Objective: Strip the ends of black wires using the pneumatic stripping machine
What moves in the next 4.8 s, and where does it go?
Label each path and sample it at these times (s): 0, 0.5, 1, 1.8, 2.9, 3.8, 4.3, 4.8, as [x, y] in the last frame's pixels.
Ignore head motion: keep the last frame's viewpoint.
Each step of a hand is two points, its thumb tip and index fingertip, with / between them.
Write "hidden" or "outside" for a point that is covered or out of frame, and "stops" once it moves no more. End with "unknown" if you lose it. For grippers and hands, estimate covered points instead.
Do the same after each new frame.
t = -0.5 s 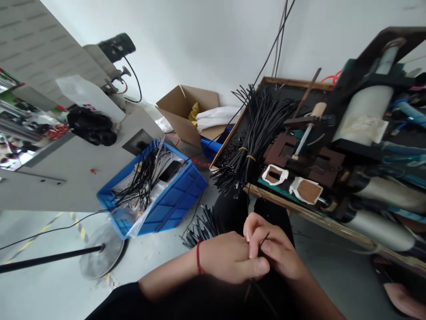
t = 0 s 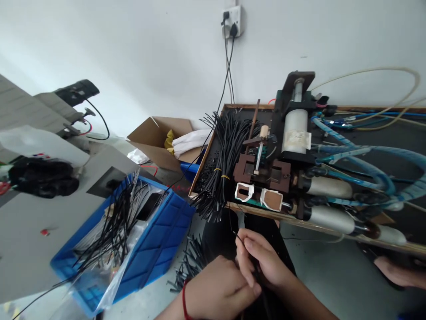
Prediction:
black wire: [249, 257] [245, 253] [245, 235] [254, 229] [249, 227] [246, 233] [226, 254] hidden
bundle of black wires: [191, 265] [191, 265] [191, 265] [191, 265] [191, 265] [191, 265] [191, 265] [197, 319]
left hand: [257, 285]/[245, 304] [256, 280]/[245, 296] [251, 258]/[240, 272] [248, 257]/[230, 269] unknown
right hand: [241, 236]/[242, 255] [244, 236]/[233, 253] [251, 240]/[235, 253] [257, 227]/[249, 233] [249, 222]/[240, 234] [247, 220]/[238, 230] [224, 253]/[223, 260] unknown

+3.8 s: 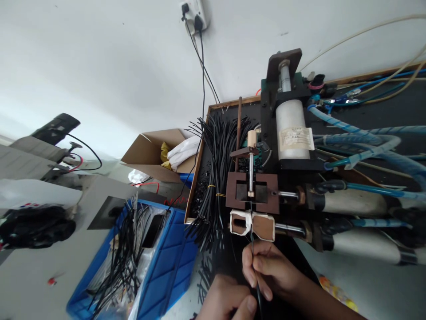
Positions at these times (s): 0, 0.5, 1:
black wire: [255, 268] [236, 296] hidden
bundle of black wires: [205, 280] [205, 280] outside
left hand: [252, 309]/outside outside outside
right hand: [253, 260]/[244, 269] [230, 311]/[233, 315] unknown

